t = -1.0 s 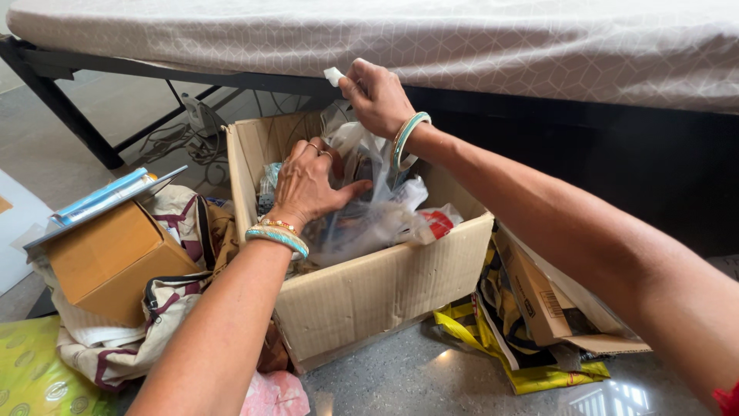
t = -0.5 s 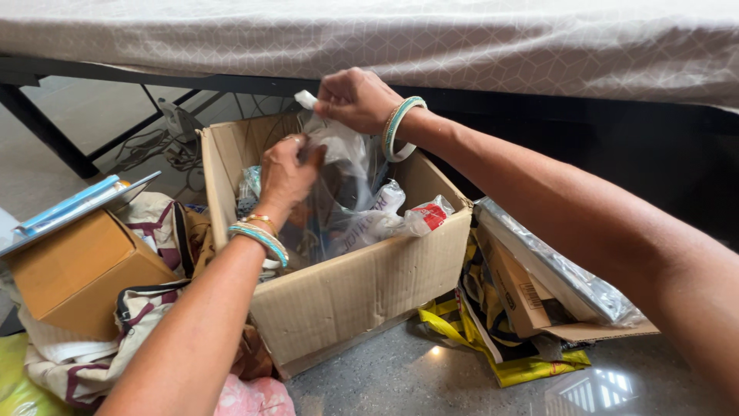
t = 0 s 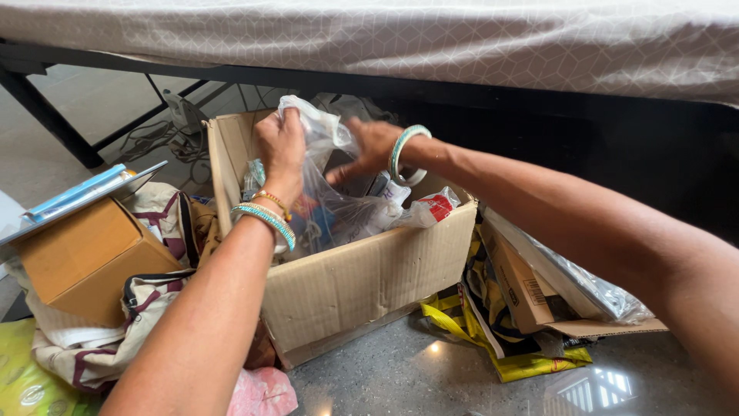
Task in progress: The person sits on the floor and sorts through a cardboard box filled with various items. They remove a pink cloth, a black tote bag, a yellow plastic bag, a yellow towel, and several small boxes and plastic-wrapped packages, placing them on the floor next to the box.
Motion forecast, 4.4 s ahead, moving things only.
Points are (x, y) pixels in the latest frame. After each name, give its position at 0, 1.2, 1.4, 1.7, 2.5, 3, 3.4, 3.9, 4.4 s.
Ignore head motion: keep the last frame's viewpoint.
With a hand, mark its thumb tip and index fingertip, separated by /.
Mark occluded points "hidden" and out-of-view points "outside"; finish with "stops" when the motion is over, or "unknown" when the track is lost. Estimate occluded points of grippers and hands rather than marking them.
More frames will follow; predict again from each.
translucent white plastic bag with boxes inside: (329, 185) (373, 81) (374, 76) (385, 91) (561, 109) (644, 144) outside outside outside
left hand: (291, 103)/(303, 130) (287, 69)/(279, 67) (299, 99)/(292, 86) (344, 77)/(317, 49) (563, 116)/(517, 60) (622, 213)/(619, 101) (703, 239)/(728, 128) outside outside
right hand: (334, 183)/(354, 131) (377, 58)/outside (376, 38)/outside (384, 42)/outside (563, 68)/(586, 45) (646, 116)/(646, 110) outside outside outside

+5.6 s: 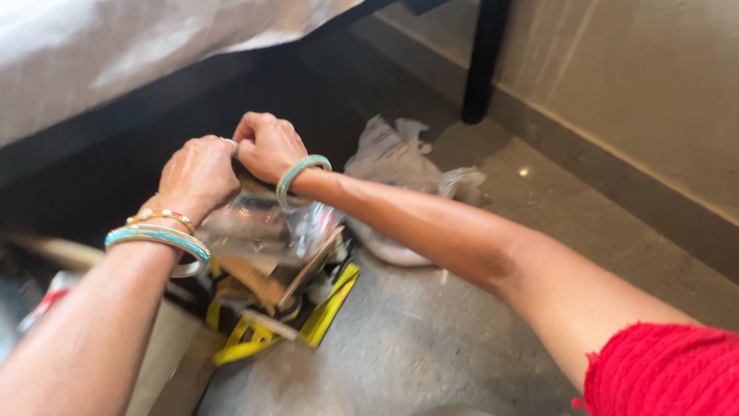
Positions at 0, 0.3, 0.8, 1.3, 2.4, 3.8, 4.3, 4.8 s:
left hand: (226, 178)/(233, 162) (119, 233)/(131, 212) (25, 347)/(21, 318) outside/(27, 381) outside outside/(17, 411) outside/(16, 402) (30, 396)/(18, 408)
right hand: (245, 142)/(241, 141) (147, 197)/(135, 201) (20, 364)/(48, 349) (10, 394)/(75, 345) (11, 406)/(10, 411) (74, 401)/(91, 398) (1, 367)/(12, 366) outside

